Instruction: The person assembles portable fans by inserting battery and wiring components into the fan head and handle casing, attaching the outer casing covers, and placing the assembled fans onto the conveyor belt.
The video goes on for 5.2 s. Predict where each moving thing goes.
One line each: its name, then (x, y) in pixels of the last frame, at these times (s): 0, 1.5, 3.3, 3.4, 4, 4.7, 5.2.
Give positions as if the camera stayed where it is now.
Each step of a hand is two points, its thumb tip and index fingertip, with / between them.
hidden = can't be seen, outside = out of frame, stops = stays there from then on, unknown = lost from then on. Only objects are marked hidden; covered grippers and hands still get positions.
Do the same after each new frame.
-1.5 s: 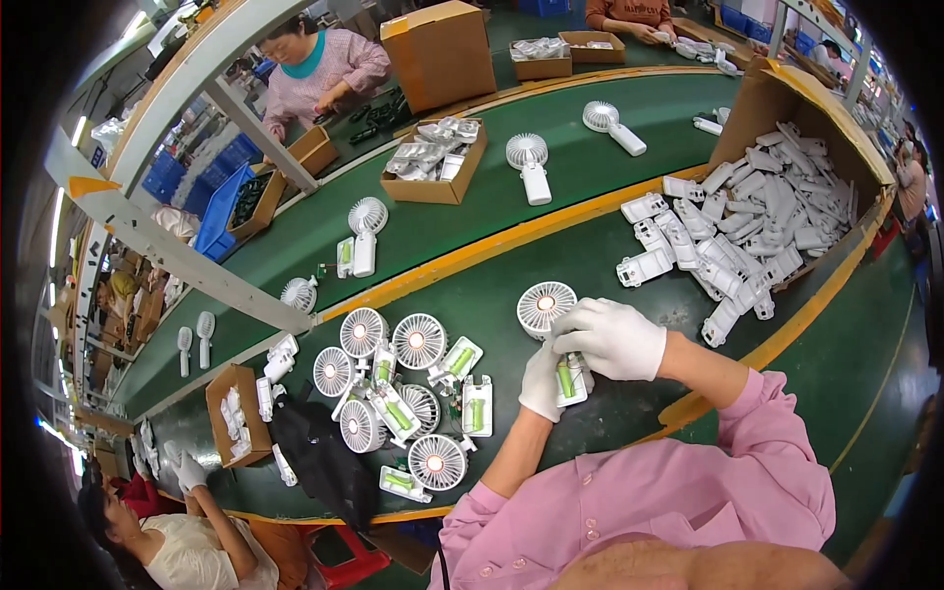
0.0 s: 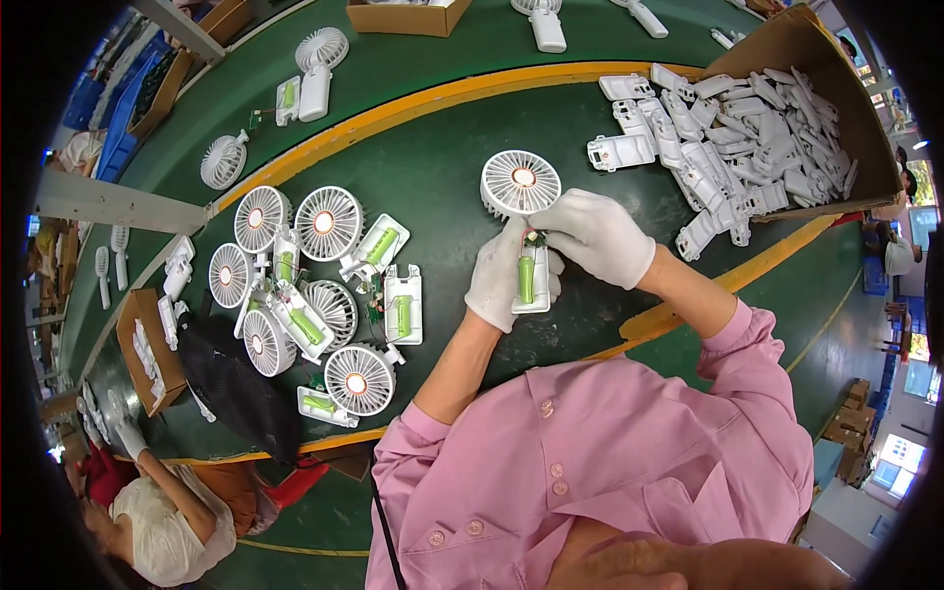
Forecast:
white portable fan with green battery: (525, 221) (536, 218) (509, 211) (508, 211) (513, 208) (521, 208) (526, 212)
white plastic handle cover: (621, 150) (621, 150) (550, 239) (554, 240) (554, 228) (547, 249) (554, 250)
left hand: (514, 213)/(546, 242) (564, 264)/(547, 236) (515, 219)/(528, 216) (514, 220)/(525, 214) (525, 221)/(533, 212) (542, 225)/(546, 209) (558, 230)/(543, 215)
right hand: (551, 240)/(540, 226) (563, 260)/(537, 241) (551, 258)/(539, 240) (554, 268)/(538, 243) (565, 261)/(550, 209) (550, 281)/(550, 209) (562, 296)/(559, 221)

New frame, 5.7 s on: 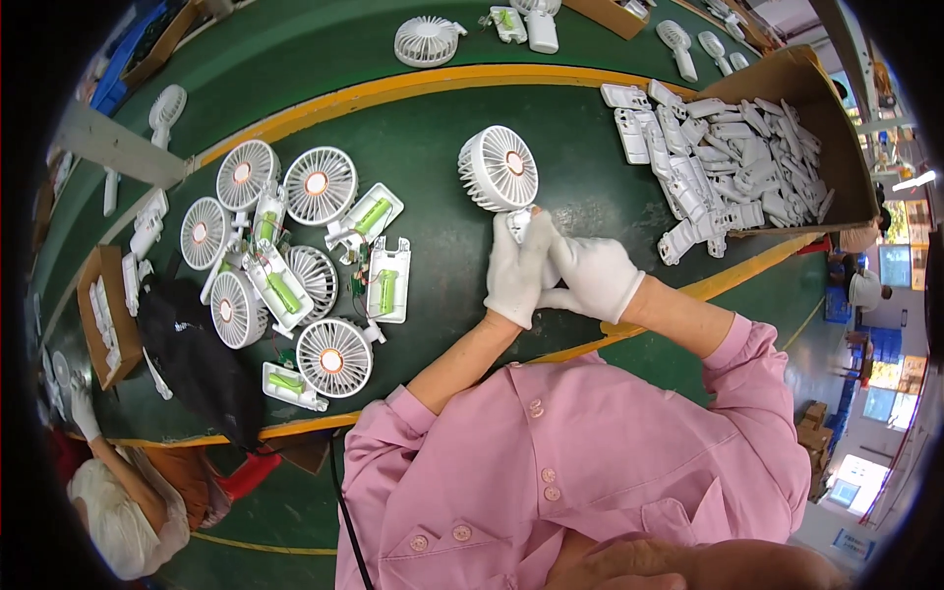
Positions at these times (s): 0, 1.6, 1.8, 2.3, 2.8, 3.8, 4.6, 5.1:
white portable fan with green battery: (513, 204) (647, 171) (620, 168) (625, 171) (650, 138) (643, 139) outside outside
white portable fan with green battery: (431, 40) (431, 40) (431, 40) (431, 40) (431, 40) (431, 40) (431, 40) (616, 43)
white plastic handle cover: (537, 248) (650, 220) (630, 214) (634, 229) (643, 194) (635, 194) outside outside
left hand: (538, 222)/(533, 217) (519, 229)/(519, 208) (524, 224)/(517, 201) (501, 205)/(502, 192) (506, 217)/(501, 192) (510, 202)/(517, 183) (521, 221)/(511, 194) (525, 220)/(493, 176)
right hand: (541, 295)/(542, 231) (513, 259)/(526, 238) (500, 255)/(510, 238) (508, 256)/(506, 255) (510, 250)/(511, 261) (558, 195)/(512, 226) (534, 30)/(555, 2) (610, 48)/(629, 21)

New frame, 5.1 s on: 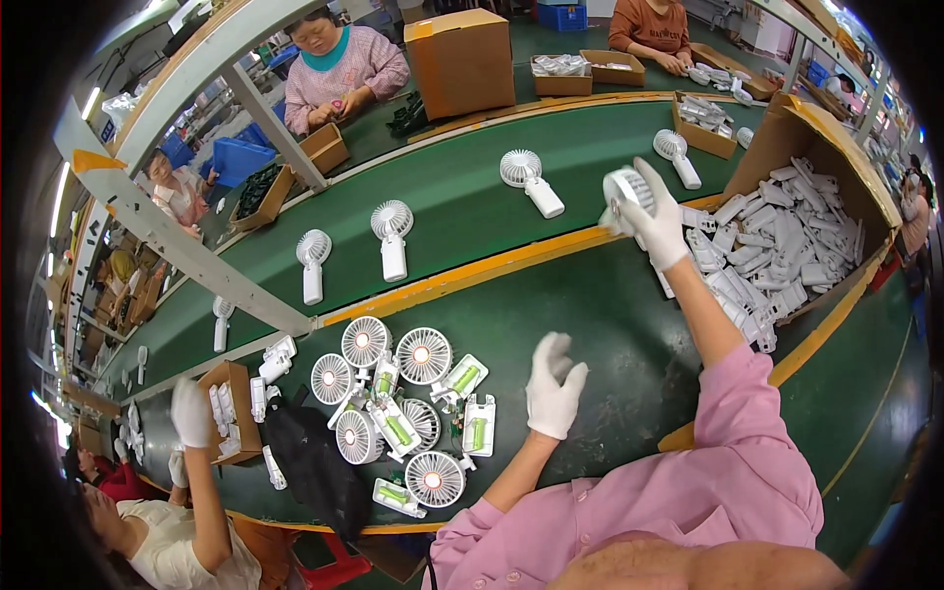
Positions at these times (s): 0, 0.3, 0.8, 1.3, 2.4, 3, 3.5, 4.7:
white portable fan with green battery: (628, 196) (627, 330) (612, 309) (564, 402) (576, 370) (585, 379) (586, 379) (598, 371)
left hand: (584, 369)/(556, 337) (593, 375)/(551, 329) (608, 385)/(568, 335) (601, 389)/(600, 371) (584, 366)/(596, 373) (586, 358)/(608, 375) (589, 362)/(611, 384) (629, 412)/(624, 386)
right hand: (623, 206)/(636, 167) (633, 297)/(616, 254) (646, 253)/(616, 246) (583, 390)/(561, 339) (613, 402)/(597, 387) (605, 391)/(600, 382) (615, 387)/(606, 377) (625, 401)/(612, 385)

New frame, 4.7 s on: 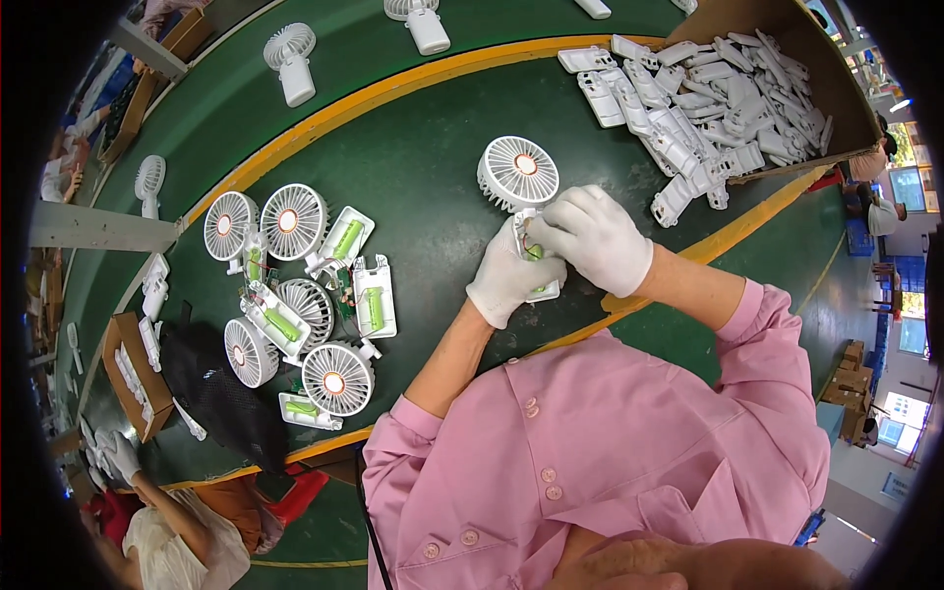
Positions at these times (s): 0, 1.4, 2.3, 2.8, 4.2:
white portable fan with green battery: (525, 206) (516, 194) (486, 195) stops
white plastic handle cover: hidden hidden (605, 106) (530, 217) (517, 245)
left hand: (566, 263)/(555, 230) (518, 216)/(534, 211) (494, 204)/(511, 209) (490, 207)/(501, 200) (517, 206)/(524, 193)
right hand: (559, 249)/(541, 228) (563, 243)/(547, 223) (610, 125)/(616, 89) (538, 250)/(525, 214) (529, 277)/(527, 204)

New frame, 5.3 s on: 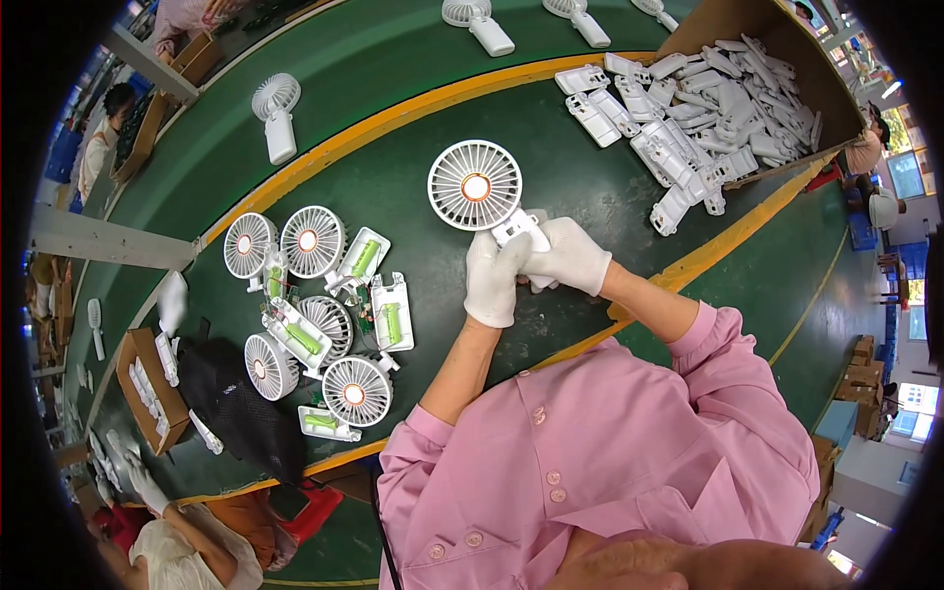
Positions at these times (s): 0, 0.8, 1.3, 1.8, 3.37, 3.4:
white portable fan with green battery: (491, 206) (428, 43) (407, 34) stops
white plastic handle cover: (524, 233) (455, 48) (426, 47) stops
round white fan head: (313, 240) (313, 240) (313, 240) (308, 238) (502, 141) (508, 135)
white handle casing with green battery: (361, 258) (361, 258) (375, 251) (420, 238) (489, 200) (489, 197)
left hand: (523, 241)/(518, 210) (524, 221)/(514, 198) (535, 222)/(539, 213) (546, 234)/(540, 212) (484, 203)/(494, 200) (482, 202)/(491, 201)
right hand: (515, 262)/(524, 272) (472, 64)/(465, 30) (400, 239)/(390, 223) (319, 248)/(305, 178) (522, 110)/(491, 105) (528, 103)/(493, 99)

